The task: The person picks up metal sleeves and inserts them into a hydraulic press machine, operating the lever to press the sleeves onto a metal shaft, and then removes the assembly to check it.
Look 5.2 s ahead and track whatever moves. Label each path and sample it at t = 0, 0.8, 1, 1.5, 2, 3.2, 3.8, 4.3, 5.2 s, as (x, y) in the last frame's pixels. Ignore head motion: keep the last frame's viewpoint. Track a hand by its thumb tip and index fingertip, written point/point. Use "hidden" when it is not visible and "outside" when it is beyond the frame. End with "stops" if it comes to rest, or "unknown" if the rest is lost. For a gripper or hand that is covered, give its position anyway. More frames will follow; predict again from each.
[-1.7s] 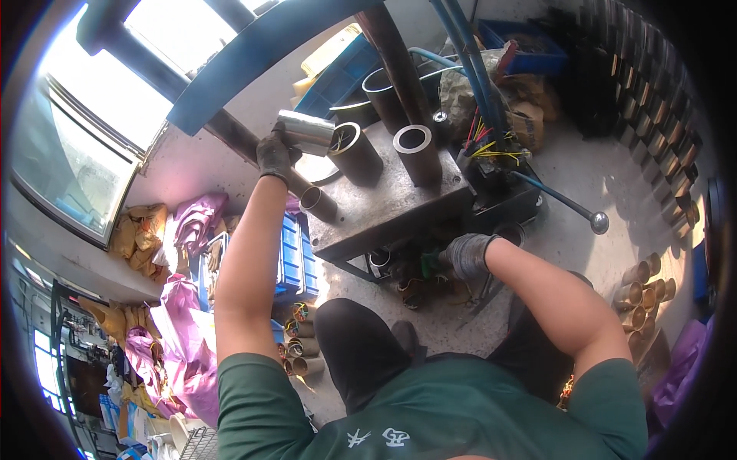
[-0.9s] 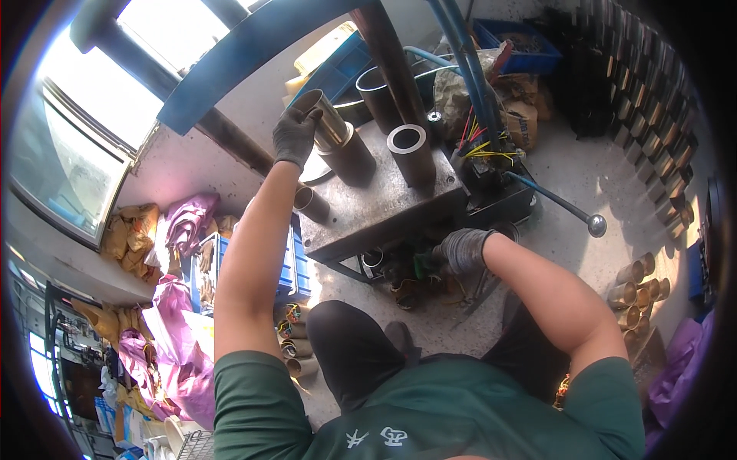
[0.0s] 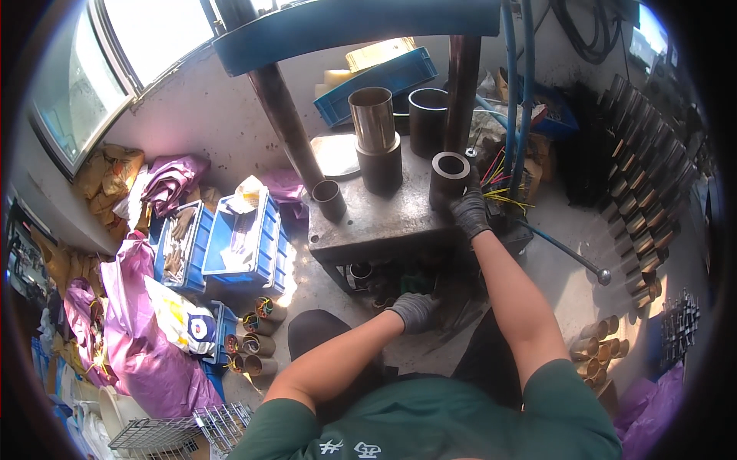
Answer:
thick-walled steel pusher cylinder: (449, 181) (414, 101) (401, 79) (379, 65) (389, 67) (369, 86) stops
small thin steel tube: (329, 200) (329, 200) (329, 200) (329, 200) (329, 200) (331, 195) (350, 178) (345, 65) (331, 51)
blue press lever with ball knob: (564, 248) (564, 248) (564, 248) (564, 248) (564, 248) (564, 248) (569, 230) (559, 241) (544, 255)
left hand: (439, 320)/(434, 308) (452, 311)/(450, 302) (455, 307)/(454, 296) (457, 303)/(456, 286) (464, 302)/(463, 286) (348, 198)/(315, 190) (375, 181)/(344, 163) (359, 63)/(354, 57) (354, 62)/(341, 64)
right hand: (468, 169)/(453, 166) (419, 106)/(443, 71) (404, 72)/(409, 54) (369, 66)/(386, 46) (381, 61)/(392, 51) (546, 240)/(551, 233) (582, 205)/(595, 196) (573, 129)/(575, 124) (545, 307)/(555, 309)

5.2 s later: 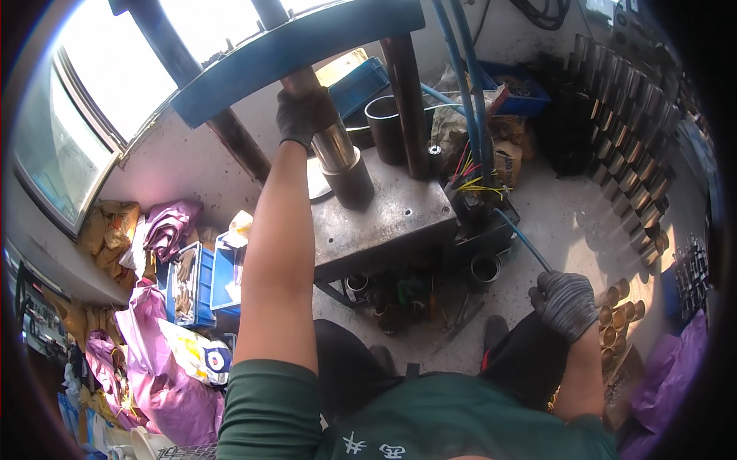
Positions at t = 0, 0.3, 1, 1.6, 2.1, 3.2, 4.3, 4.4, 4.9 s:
shiny steel sleeve: (334, 147) (334, 147) (334, 147) (334, 147) (334, 147) (334, 147) (338, 137) (342, 137) (361, 163)
small thin steel tube: (301, 85) (320, 89) (323, 96) (326, 103) (332, 111) (361, 112) (325, 222) stops
blue press lever with ball knob: (525, 242) (532, 244) (531, 243) (531, 244) (532, 244) (534, 181) (536, 191) (539, 198) (540, 220)
left hand: (323, 91)/(313, 94) (343, 97)/(322, 93) (349, 101)/(314, 101) (351, 109)/(317, 106) (355, 116)/(321, 113) (368, 127)/(344, 97) (354, 135)/(322, 122) (357, 133)/(335, 121) (335, 153)/(357, 139)
right hand: (536, 293)/(548, 293) (543, 293)/(555, 295) (544, 291)/(557, 294) (544, 291)/(556, 293) (545, 291)/(556, 292) (507, 114)/(524, 101) (519, 135)/(538, 134) (528, 150)/(545, 147) (566, 216)/(565, 205)

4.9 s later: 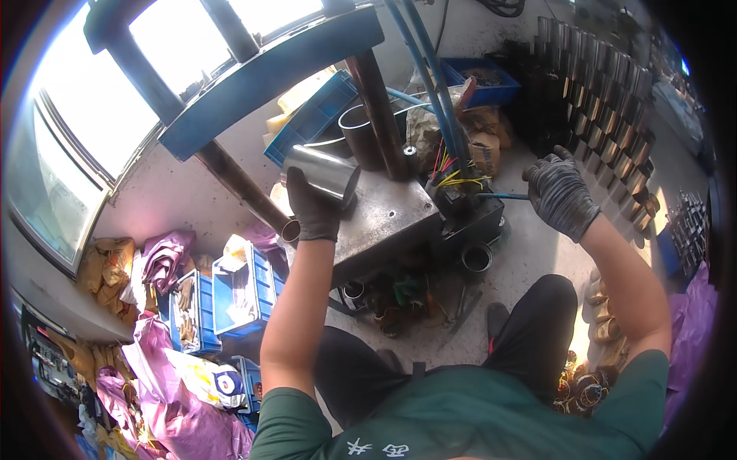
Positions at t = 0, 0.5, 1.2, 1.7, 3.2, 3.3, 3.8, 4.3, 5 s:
shiny steel sleeve: (321, 175) (348, 245) (398, 248) (508, 247) (624, 309) (631, 312) (630, 306) stops
blue press lever with ball knob: (509, 197) (522, 204) stops
left hand: (294, 169)/(315, 152) (306, 247)/(343, 221) (426, 268)/(388, 226) (430, 279)/(432, 261) (403, 319)/(406, 303) (410, 319)/(415, 305) (418, 312)/(424, 300) (481, 260)/(482, 242) (403, 196)/(399, 183)
right hand: (534, 187)/(531, 176) (447, 269)/(431, 259) (430, 232)/(418, 230) (524, 241)/(514, 233) (620, 312)/(618, 312) (629, 315)/(626, 315) (560, 289)/(557, 288) (474, 233)/(471, 234) (422, 234)/(418, 235)

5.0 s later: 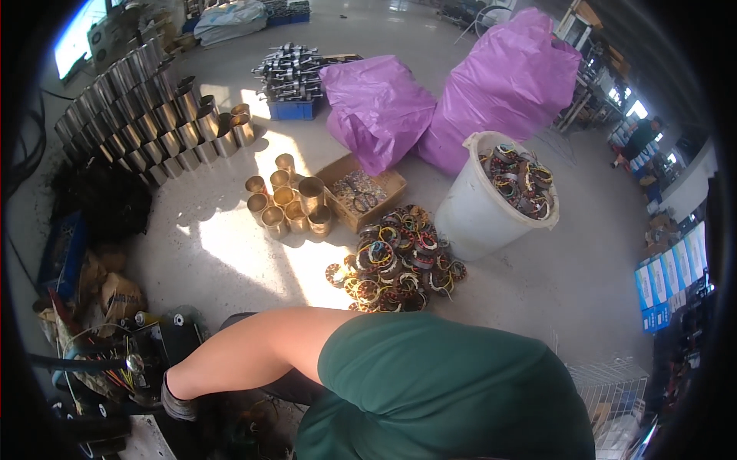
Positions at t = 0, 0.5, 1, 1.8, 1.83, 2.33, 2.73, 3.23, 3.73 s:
wide dark steel support cylinder: hidden outside (144, 439) (165, 452) (166, 453) (163, 441) (161, 440) (163, 439) (163, 449)
left hand: (143, 425)/(132, 420) outside outside outside outside outside outside outside (146, 422)/(128, 426)
right hand: (180, 411)/(182, 414) (182, 428)/(175, 425) (170, 433)/(153, 424) (147, 426)/(135, 414) (146, 426)/(135, 415) (141, 404)/(136, 406) (142, 422)/(132, 417) (134, 421)/(123, 415) (120, 336)/(124, 335)

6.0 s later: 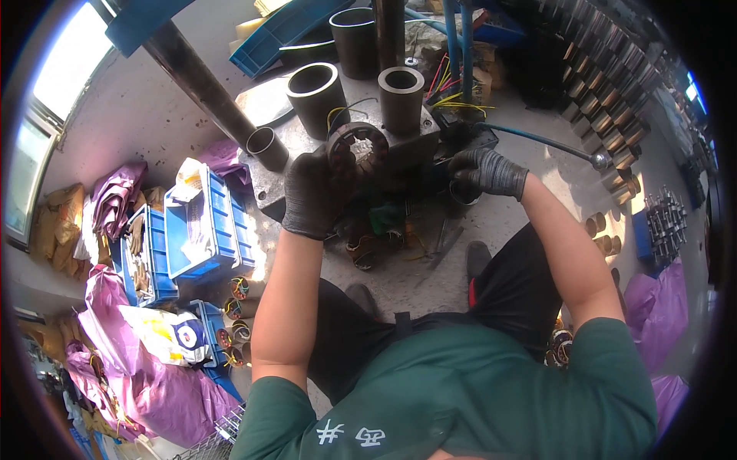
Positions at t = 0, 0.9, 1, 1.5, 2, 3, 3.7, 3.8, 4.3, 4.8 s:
copper wire coil with leads: (358, 153) (467, 182) (499, 180) (581, 324) (561, 380) hidden hidden hidden hidden hidden
left hand: (348, 160)/(349, 159) (446, 216)/(461, 196) (430, 211)/(443, 195) (417, 194)/(426, 189) (402, 218)/(405, 215) (255, 323)/(254, 320) (322, 384)/(310, 383) (302, 378)/(287, 378) (255, 349)/(239, 335) (252, 338)/(249, 335)
right hand: (459, 176)/(449, 169) (464, 187)/(463, 180) (504, 199)/(502, 183) (584, 324)/(586, 327) (567, 379)/(570, 381) (556, 217)/(554, 214) (479, 191)/(470, 191) (482, 189)/(472, 187) (495, 178)/(488, 175) (501, 176)/(493, 175)

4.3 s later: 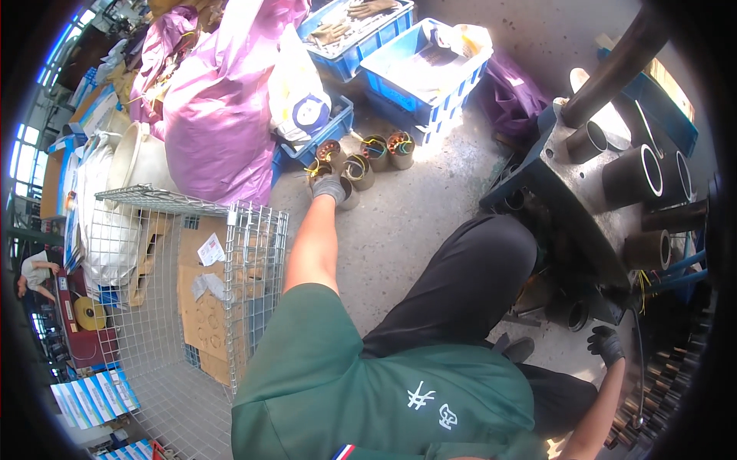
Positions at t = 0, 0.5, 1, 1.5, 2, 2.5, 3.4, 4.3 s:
bunch of three wired motor sleeves: (341, 182) (345, 184) (344, 225) (347, 254) (332, 253) stops
motor sleeve with colored wires: (375, 153) (375, 153) (375, 153) (375, 153) (368, 152) (375, 166) (368, 215) (374, 217)
steel motor sleeve with colored wires: (401, 149) (401, 149) (401, 149) (401, 149) (398, 149) (403, 178) (399, 218) (630, 292)
left hand: (337, 188)/(340, 164) (345, 179)/(344, 174) (344, 227)/(345, 221) (353, 242)/(346, 235) (392, 164)/(388, 153) (395, 189)/(388, 176) (403, 225)/(401, 220) (608, 256)/(608, 256)
right hand: (593, 337)/(592, 329) (594, 341)/(592, 333) (593, 340)/(592, 330) (582, 342)/(580, 334) (591, 344)/(590, 334) (591, 344)/(590, 334) (592, 330)/(590, 316) (646, 310)/(631, 271)

